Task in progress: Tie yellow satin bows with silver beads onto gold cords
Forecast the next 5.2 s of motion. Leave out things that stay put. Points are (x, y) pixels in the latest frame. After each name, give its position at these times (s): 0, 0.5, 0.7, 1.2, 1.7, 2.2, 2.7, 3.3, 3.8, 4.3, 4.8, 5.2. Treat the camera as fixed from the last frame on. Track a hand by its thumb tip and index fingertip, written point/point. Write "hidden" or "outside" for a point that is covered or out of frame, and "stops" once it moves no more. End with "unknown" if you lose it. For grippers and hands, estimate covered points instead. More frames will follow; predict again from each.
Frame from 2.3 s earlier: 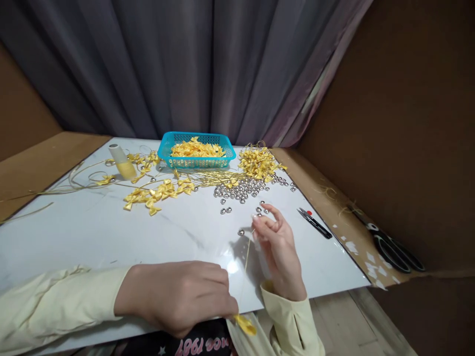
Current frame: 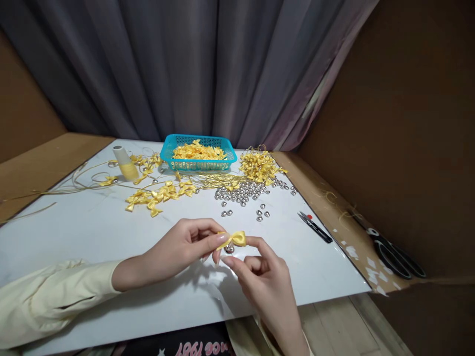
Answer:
yellow satin bow with silver bead: (232, 240) (233, 241) (232, 238) (231, 234) (231, 234) (230, 233) (230, 235) (230, 232) (232, 232) (236, 240) (236, 252) (240, 245)
left hand: (230, 236)/(229, 249) (232, 234)/(228, 251) (231, 235)/(228, 250) (228, 233)/(227, 246) (228, 229)/(226, 242) (228, 231)/(225, 245) (227, 234)/(226, 247) (227, 232)/(226, 245) (228, 229)/(227, 243) (230, 237)/(230, 249) (229, 250)/(228, 261) (234, 242)/(233, 252)
right hand: (224, 253)/(232, 249) (228, 256)/(227, 244) (226, 255)/(226, 240) (235, 241)/(222, 254) (231, 241)/(233, 241) (232, 248)/(229, 240) (222, 244)/(228, 252) (232, 239)/(222, 260) (232, 240)/(230, 223) (229, 244)/(228, 264) (237, 242)/(231, 255) (238, 246)/(239, 265)

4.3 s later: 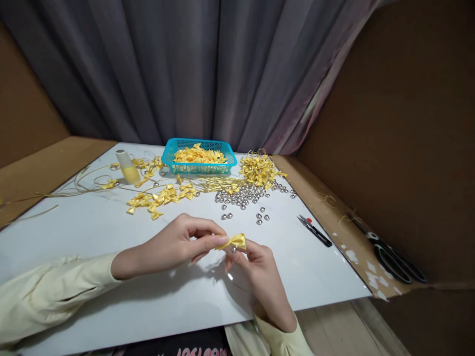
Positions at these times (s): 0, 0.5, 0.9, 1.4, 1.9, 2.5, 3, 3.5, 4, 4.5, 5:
yellow satin bow with silver bead: (234, 242) (233, 254) (237, 247) (236, 247) (235, 251) (233, 257) (233, 286) (232, 252) (207, 239) (180, 249) (180, 249)
left hand: (228, 239)/(228, 251) (226, 251)/(226, 263) (231, 244)/(231, 254) (231, 244)/(230, 254) (229, 243)/(227, 248) (229, 250)/(227, 254) (230, 279)/(228, 281) (230, 246)/(231, 252) (209, 233)/(210, 235) (200, 241)/(202, 243) (210, 220)/(213, 227)
right hand: (227, 247)/(226, 266) (235, 245)/(229, 257) (236, 248)/(236, 268) (236, 261)/(237, 245) (225, 258)/(231, 253) (272, 224)/(268, 219) (254, 231)/(254, 219) (256, 232)/(249, 237) (251, 205)/(252, 220) unknown

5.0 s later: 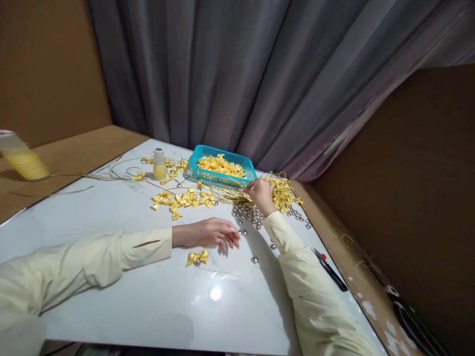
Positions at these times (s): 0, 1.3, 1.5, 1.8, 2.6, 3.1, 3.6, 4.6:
gold cord: (243, 190) (234, 222) (236, 218) (230, 215) (234, 217) (235, 215) (236, 246) (228, 263)
left hand: (235, 235)/(236, 243) (230, 219)/(235, 218) (227, 218)/(235, 214) (225, 223)/(232, 212) (231, 223)/(234, 216) (228, 210)/(227, 208) (234, 249)/(227, 256) (224, 268)/(215, 273)
right hand: (243, 184)/(245, 192) (238, 224)/(237, 227) (243, 222)/(240, 223) (247, 230)/(235, 217) (244, 219)/(234, 217) (250, 216)/(246, 214) (247, 237)/(241, 238) (235, 264)/(228, 264)

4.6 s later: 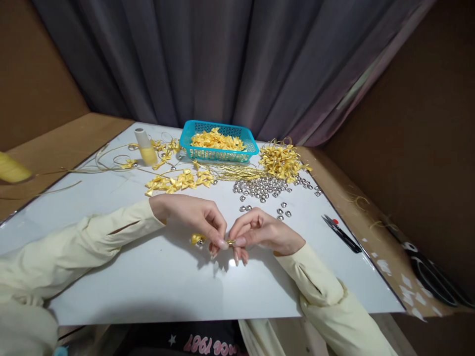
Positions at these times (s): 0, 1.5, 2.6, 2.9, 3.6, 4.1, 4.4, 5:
gold cord: (230, 243) (229, 230) (226, 234) (226, 233) (225, 232) (224, 230) (224, 231) (227, 229)
left hand: (226, 250)/(217, 256) (227, 235)/(227, 245) (228, 235)/(220, 249) (223, 237)/(221, 247) (221, 238)/(216, 243) (219, 237)/(216, 240) (220, 238)/(219, 241) (224, 235)/(218, 240)
right hand: (237, 244)/(230, 244) (230, 232)/(230, 235) (228, 235)/(229, 240) (227, 235)/(228, 237) (228, 233)/(226, 235) (225, 231)/(224, 234) (226, 232)/(225, 234) (230, 234)/(225, 229)

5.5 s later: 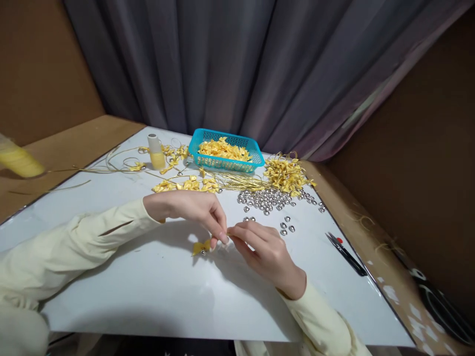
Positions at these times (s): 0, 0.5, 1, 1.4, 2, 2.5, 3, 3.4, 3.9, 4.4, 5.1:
yellow satin bow with silver bead: (202, 248) (202, 248) (202, 248) (202, 248) (202, 248) (202, 248) (202, 248) (202, 248) (204, 246) (228, 235) (235, 220)
gold cord: (228, 235) (229, 228) (231, 229) (231, 229) (230, 228) (227, 231) (225, 238) (225, 239) (219, 262) (241, 252) (246, 228)
left hand: (229, 243)/(223, 247) (228, 235)/(224, 241) (232, 233)/(230, 225) (229, 225)/(221, 233) (224, 227)/(211, 238) (224, 228)/(213, 240) (222, 232)/(213, 245) (221, 232)/(216, 238) (205, 247)/(199, 249) (225, 236)/(224, 236) (226, 222)/(233, 211)
right hand: (237, 235)/(226, 235) (239, 233)/(228, 228) (242, 227)/(233, 225) (241, 227)/(232, 225) (237, 228)/(230, 228) (239, 231)/(227, 232) (233, 234)/(224, 237) (233, 234)/(222, 237) (228, 248)/(221, 257) (240, 235)/(236, 242) (241, 215)/(243, 223)

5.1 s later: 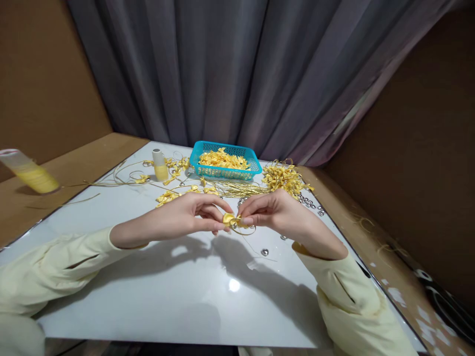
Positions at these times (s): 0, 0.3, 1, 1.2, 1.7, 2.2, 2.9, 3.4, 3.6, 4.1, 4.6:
yellow satin bow with silver bead: (232, 221) (233, 221) (225, 230) (226, 230) (228, 229) (223, 226) (226, 231) (222, 239) stops
gold cord: (244, 230) (245, 230) (237, 240) (237, 242) (238, 242) (235, 244) (233, 243) (231, 245) (231, 245) (233, 253) (230, 252)
left hand: (226, 226)/(232, 216) (223, 225)/(231, 214) (230, 222)/(219, 243) (230, 223)/(216, 243) (232, 225)/(216, 240) (230, 228)/(216, 240) (227, 231)/(217, 244) (227, 234)/(213, 249) (223, 238)/(213, 250) (230, 233)/(215, 255) (225, 238)/(213, 254)
right hand: (239, 219)/(241, 226) (242, 219)/(244, 226) (240, 226)/(233, 237) (241, 228)/(234, 236) (238, 229)/(234, 236) (234, 229)/(233, 237) (240, 230)/(234, 236) (238, 233)/(229, 246) (239, 235)/(230, 245) stops

